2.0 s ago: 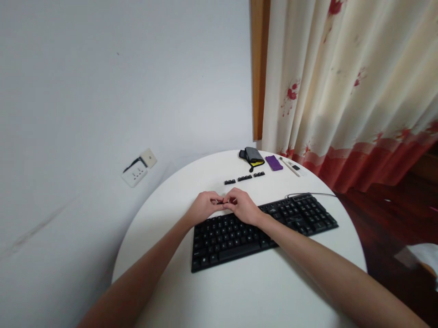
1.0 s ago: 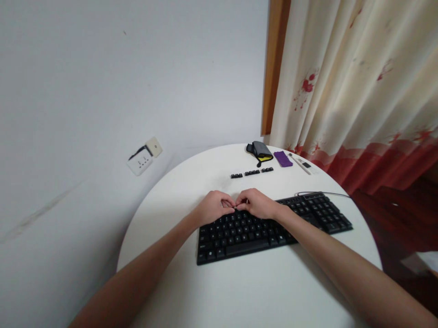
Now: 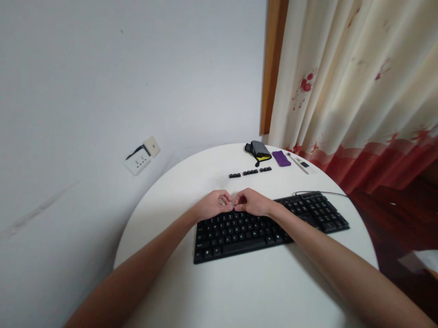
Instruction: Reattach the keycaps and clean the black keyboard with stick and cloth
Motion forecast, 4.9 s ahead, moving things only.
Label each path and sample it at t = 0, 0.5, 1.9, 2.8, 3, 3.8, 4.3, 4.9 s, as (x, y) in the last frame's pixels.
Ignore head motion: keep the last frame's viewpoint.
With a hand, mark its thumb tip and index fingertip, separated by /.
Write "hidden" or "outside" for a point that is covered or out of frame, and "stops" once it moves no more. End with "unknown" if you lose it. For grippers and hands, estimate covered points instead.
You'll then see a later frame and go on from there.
black keycap: (231, 176) (231, 176) (248, 202) (247, 208) (247, 208) hidden hidden hidden
black keycap: (235, 175) (235, 175) (237, 201) (237, 208) hidden hidden hidden hidden
black keycap: (239, 175) (239, 175) (239, 175) (239, 175) (239, 175) (239, 175) (241, 172) (256, 192)
black keycap: (244, 173) (244, 173) (244, 173) (244, 173) (244, 173) (244, 173) (244, 172) (249, 192)
left hand: (235, 209)/(233, 205) (230, 188)/(228, 181) (245, 203)/(248, 203) (247, 209)/(248, 210) (247, 210)/(247, 212) (239, 182)/(237, 174) (244, 175)/(244, 173) (262, 197)/(262, 196)
right hand: (236, 210)/(236, 209) (238, 195)/(240, 202) (249, 202)/(247, 205) (249, 207)/(249, 206) (247, 204)/(250, 208) (248, 198)/(251, 205) (271, 171)/(269, 183) (257, 195)/(260, 193)

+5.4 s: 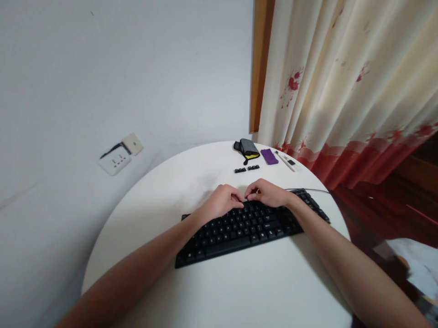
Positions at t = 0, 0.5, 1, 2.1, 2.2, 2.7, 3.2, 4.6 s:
black keycap: (236, 171) (236, 171) (236, 171) (236, 171) (236, 171) (244, 179) (255, 193) (258, 198)
black keycap: (240, 170) (240, 170) (240, 170) (240, 170) (240, 170) (239, 177) (246, 192) hidden
left hand: (243, 206)/(244, 205) (245, 206)/(245, 205) (245, 206)/(246, 207) (240, 188)/(240, 187) (239, 179)/(237, 170) (246, 181)/(246, 179) (255, 197)/(260, 196) (258, 202)/(256, 210)
right hand: (249, 199)/(245, 202) (247, 202)/(245, 203) (248, 206)/(248, 204) (248, 203)/(249, 202) (248, 199)/(249, 200) (250, 187)/(251, 183) (257, 196)/(258, 193) (261, 199)/(260, 198)

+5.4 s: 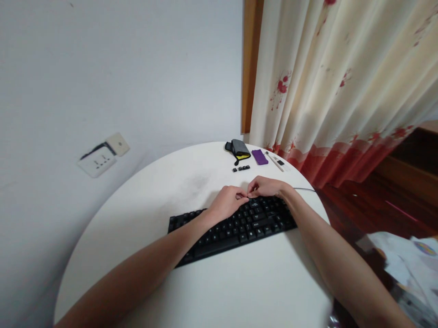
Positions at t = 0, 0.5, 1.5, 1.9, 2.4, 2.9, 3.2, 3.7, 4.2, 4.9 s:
black keycap: (235, 170) (235, 170) (235, 170) (239, 167) (251, 179) (255, 184) (260, 190) (259, 194) (259, 197) hidden
black keycap: (240, 169) (240, 169) (240, 169) (241, 167) (245, 179) (248, 183) (253, 191) (253, 193) (253, 195) hidden
left hand: (249, 199)/(251, 200) (249, 201)/(248, 200) (238, 178)/(238, 175) (242, 170)/(240, 169) (257, 183)/(253, 184) (257, 184)/(255, 184) (253, 195)/(255, 192) (255, 195)/(258, 197) (257, 198)/(258, 202) (249, 169)/(248, 164)
right hand: (250, 198)/(250, 199) (251, 201)/(247, 200) (251, 201)/(246, 198) (257, 175)/(256, 178) (249, 184)/(254, 180) (257, 188)/(256, 186) (262, 192)/(259, 191) (264, 196)/(259, 195) (263, 199)/(259, 196) (263, 172)/(266, 166)

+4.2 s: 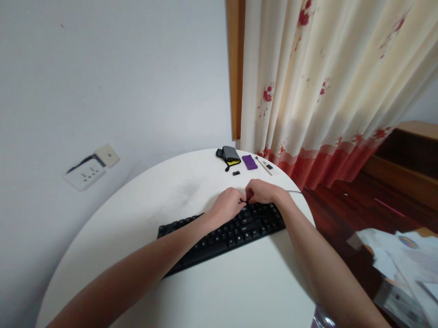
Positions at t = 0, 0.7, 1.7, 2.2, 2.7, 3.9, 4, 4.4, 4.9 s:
black keyboard: (231, 231) (231, 231) (231, 231) (231, 231) (231, 231) (231, 231) (231, 231) (228, 231) (241, 213)
black keycap: (235, 173) (235, 173) (256, 194) (257, 197) (257, 198) hidden hidden hidden hidden
black keycap: (238, 172) (238, 172) (251, 192) (249, 196) (250, 197) (259, 199) hidden hidden hidden
left hand: (245, 203)/(247, 207) (239, 175)/(238, 170) (257, 198)/(255, 196) (258, 200)/(256, 200) (255, 198)/(258, 201) (253, 203)/(257, 200) (244, 203)/(249, 192) (168, 242)/(166, 219) (192, 239)/(186, 214)
right hand: (252, 203)/(248, 200) (251, 177)/(254, 171) (260, 194)/(255, 195) (259, 197)/(255, 197) (260, 197)/(259, 200) (264, 198)/(259, 198) (269, 198)/(263, 196) (271, 225)/(275, 201) (277, 213)/(285, 191)

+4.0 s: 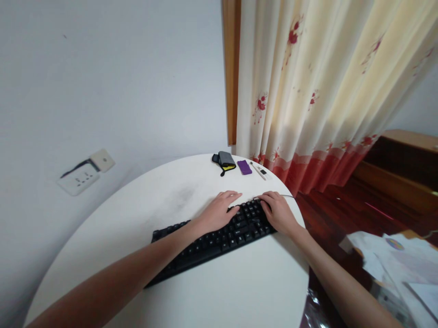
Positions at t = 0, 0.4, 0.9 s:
black keyboard: (223, 237) (221, 234) (235, 216)
left hand: (237, 207)/(243, 196) (162, 247)/(161, 224) (186, 243)/(181, 218)
right hand: (262, 202)/(257, 200) (264, 228)/(268, 205) (270, 216)/(277, 196)

